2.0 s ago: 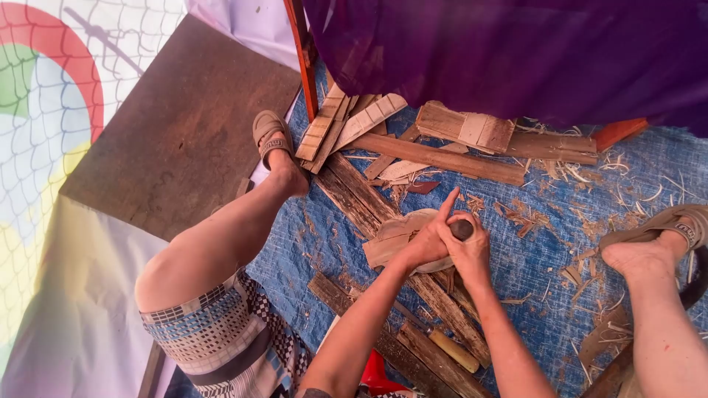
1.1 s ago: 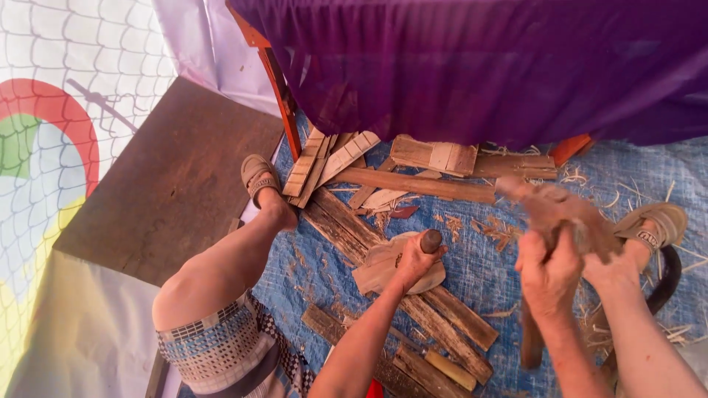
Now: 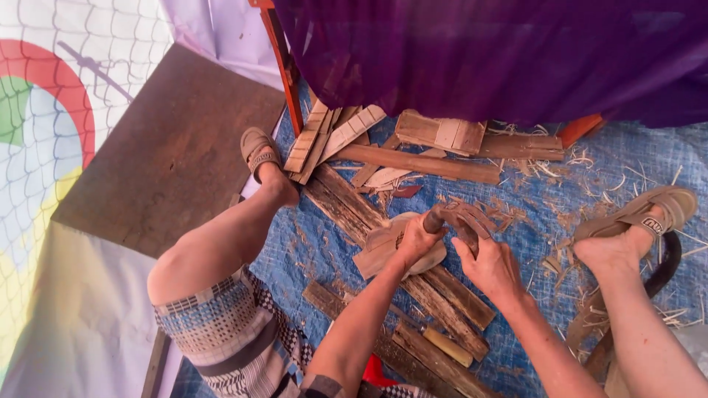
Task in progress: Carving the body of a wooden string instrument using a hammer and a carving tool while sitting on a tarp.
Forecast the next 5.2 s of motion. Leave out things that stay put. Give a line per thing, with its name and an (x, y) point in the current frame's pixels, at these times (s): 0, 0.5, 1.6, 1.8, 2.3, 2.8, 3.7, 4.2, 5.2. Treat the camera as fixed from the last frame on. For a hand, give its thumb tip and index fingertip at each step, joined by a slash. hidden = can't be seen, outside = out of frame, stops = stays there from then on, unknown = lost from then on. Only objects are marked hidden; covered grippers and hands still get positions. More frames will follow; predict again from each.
chisel with dark wooden handle: (428, 227) (428, 226) (432, 280) (421, 288) (422, 299) (461, 269) (432, 233) stops
claw hammer: (470, 238) (500, 264) (445, 284) (445, 284) (445, 284) (445, 284) (445, 284) (481, 297) (504, 236)
left hand: (452, 233)/(440, 225) (446, 240)/(442, 219) (410, 287)/(393, 238) (408, 286)/(392, 238) (411, 286)/(394, 237) (404, 287)/(403, 237) (439, 260)/(432, 199) (456, 243)/(450, 234) (451, 243)/(450, 230)
right hand: (460, 237)/(468, 218) (495, 265)/(505, 267) (444, 292)/(444, 277) (425, 322)/(423, 300) (420, 346)/(418, 311) (478, 282)/(489, 270) (423, 239)/(431, 226) (484, 306)/(491, 304) (641, 202)/(578, 204)

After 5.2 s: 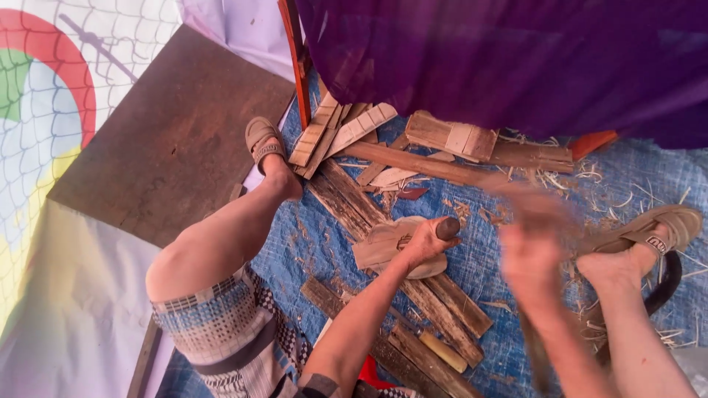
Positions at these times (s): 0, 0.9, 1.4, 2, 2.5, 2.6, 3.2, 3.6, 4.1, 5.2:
guitar-shaped wooden board with a hole: (398, 245) (398, 245) (398, 245) (405, 249) (404, 254) (404, 252) (406, 255) (408, 260) (410, 248) (411, 249)
chisel with dark wooden handle: (441, 231) (451, 259) (454, 299) (448, 292) (447, 288) (475, 254) (478, 267) (481, 263) (471, 276) (462, 269)
claw hammer: (531, 245) (526, 264) (500, 318) (482, 302) stops
left hand: (458, 244)/(457, 230) (458, 268)/(462, 259) (466, 304)/(467, 303) (412, 274)/(406, 241) (408, 276)/(413, 249) (413, 293)/(410, 244) (412, 290)/(407, 232) (405, 300)/(417, 242) (404, 284)/(417, 237) (408, 283)/(419, 248)
right hand: (662, 213)/(593, 210) (511, 243)/(529, 238) (493, 290)/(513, 285) (457, 310)/(462, 287) (457, 301)/(459, 279) (489, 280)/(489, 250) (490, 284)/(493, 258) (490, 283)/(498, 266) (482, 289)/(487, 276) (476, 273)/(479, 271)

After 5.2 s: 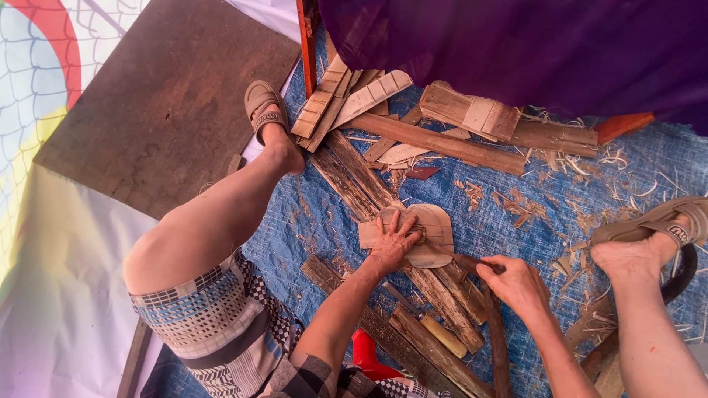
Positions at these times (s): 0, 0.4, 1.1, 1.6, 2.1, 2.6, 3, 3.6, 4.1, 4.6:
chisel with dark wooden handle: (466, 262) (459, 230) (445, 219) (443, 221) (445, 219) (445, 219) (446, 218) (433, 233) (441, 223) (453, 277)
claw hammer: (493, 313) (493, 313) (493, 293) (609, 279) (545, 262) (503, 247) (568, 260) (507, 294) (491, 316) (491, 316)
left hand: (406, 269)/(419, 234) (470, 261)/(470, 186) (466, 230)/(456, 220) (462, 231)/(454, 225) (466, 231)/(457, 220) (468, 229)/(459, 217) (460, 229)/(456, 219) (454, 243)/(445, 238) (405, 241)/(403, 208) (398, 253)/(388, 219)
right hand: (481, 268)/(484, 265) (448, 228)/(458, 234) (480, 291)/(486, 293) (553, 219)/(542, 233) (496, 224)/(487, 199) (471, 226)/(485, 212) (534, 218)/(535, 187) (498, 285)/(515, 288) (435, 213)/(444, 201) (466, 283)/(464, 279)

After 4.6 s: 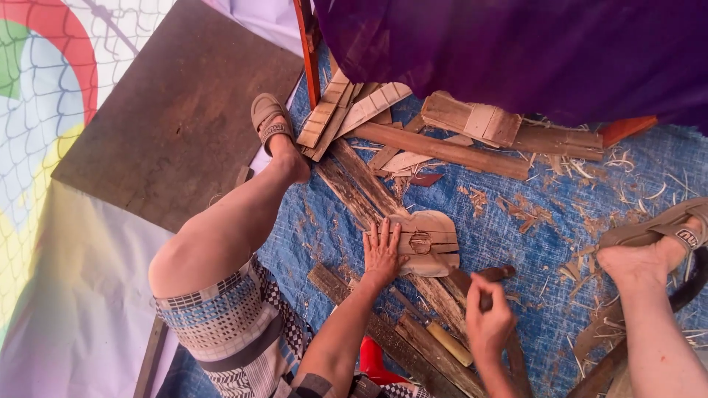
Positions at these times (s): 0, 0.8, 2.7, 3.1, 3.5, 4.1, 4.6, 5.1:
chisel with dark wooden handle: (462, 281) (466, 212) (471, 281) (478, 259) (474, 243) (466, 221) (453, 217) (461, 219)
claw hammer: (508, 324) (508, 324) (508, 324) (508, 324) (508, 324) (508, 324) (501, 294) (574, 254)
left hand: (408, 258)/(398, 224) (412, 258)/(401, 223) (412, 264)/(404, 223) (413, 266)/(404, 225) (415, 266)/(406, 224) (475, 252)/(477, 195) (464, 234)/(468, 214) (470, 231)/(463, 218)
right hand: (475, 286)/(474, 282) (471, 190)/(478, 197) (472, 280)/(474, 276) (474, 248)/(481, 254) (463, 236)/(469, 240) (450, 228)/(464, 212) (491, 297)/(499, 292) (539, 219)/(533, 244)

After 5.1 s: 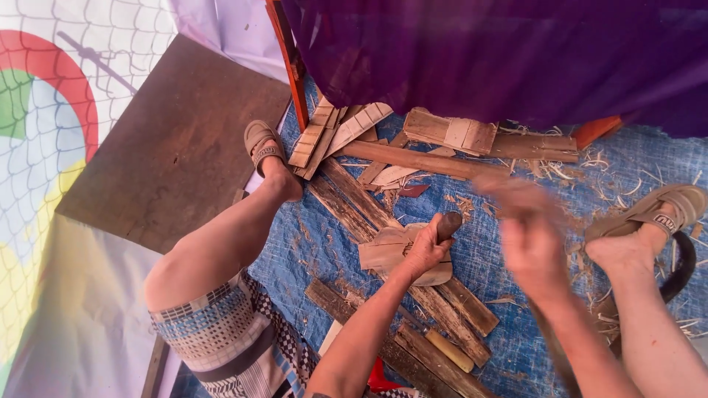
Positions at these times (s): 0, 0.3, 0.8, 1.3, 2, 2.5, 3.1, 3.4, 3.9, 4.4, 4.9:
guitar-shaped wooden board with a hole: (404, 253) (404, 253) (404, 253) (404, 253) (407, 256) (406, 256) (406, 257) (406, 256) (411, 256) (430, 237) (441, 228)
chisel with dark wooden handle: (445, 229) (441, 231) (441, 227) (440, 230) (430, 242) (432, 266) (467, 259) (464, 258) (509, 310) (505, 334) (505, 334)
claw hammer: (531, 249) (547, 244) (567, 230) (506, 254) (503, 299) (506, 319) stops
left hand: (455, 240)/(446, 228) (455, 245)/(447, 232) (445, 244)/(443, 230) (448, 242)/(441, 229) (412, 257)/(413, 225) (407, 279)/(398, 237) (406, 276)/(407, 242) (407, 276)/(411, 248) (382, 255)/(364, 243) (382, 220)/(377, 220) (370, 204)/(376, 193)
right hand: (506, 221)/(505, 246) (521, 204)/(516, 225) (531, 226)/(532, 235) (487, 230)/(486, 218) (486, 289)/(511, 283) (449, 276)/(453, 270) (511, 249)/(522, 256) (509, 250)/(522, 257) (502, 268)/(523, 268) (520, 228)/(494, 220) (512, 223)/(519, 198)

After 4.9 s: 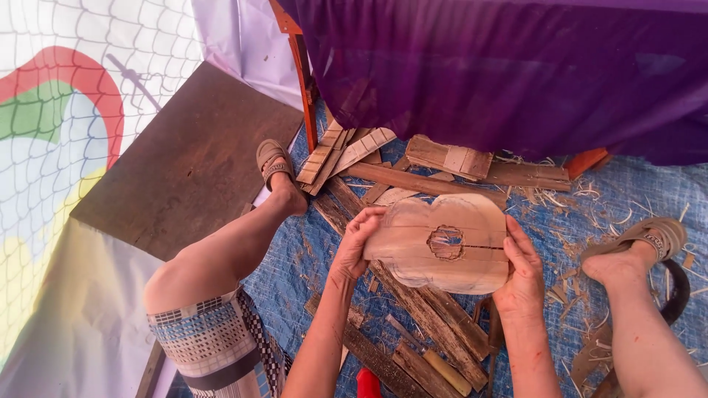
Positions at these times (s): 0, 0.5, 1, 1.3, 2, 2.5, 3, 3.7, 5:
guitar-shaped wooden board with a hole: (440, 242) (441, 244) (457, 237) (459, 235) (486, 228) (486, 226) (465, 238) (411, 276) (408, 273)
chisel with dark wooden handle: (494, 335) (494, 335) (494, 335) (494, 335) (494, 335) (494, 335) (503, 327) (507, 322) (548, 325)
claw hammer: (507, 342) (507, 342) (507, 342) (507, 342) (507, 342) (507, 342) (507, 342) (507, 342) (438, 306)
left hand: (374, 218)/(380, 209) (410, 238)/(406, 227) (438, 252)/(436, 244) (440, 249)/(437, 244) (477, 292)/(469, 270) (462, 285)/(458, 274) (449, 273)/(439, 265) (383, 286)/(379, 286) (402, 307)/(378, 254)
right hand: (509, 241)/(515, 218) (510, 256)/(511, 231) (493, 260)/(505, 251) (493, 260)/(508, 258) (521, 260)/(532, 261) (475, 265)/(546, 223) (452, 254)/(515, 245) (497, 321)/(514, 316) (437, 308)/(443, 305)

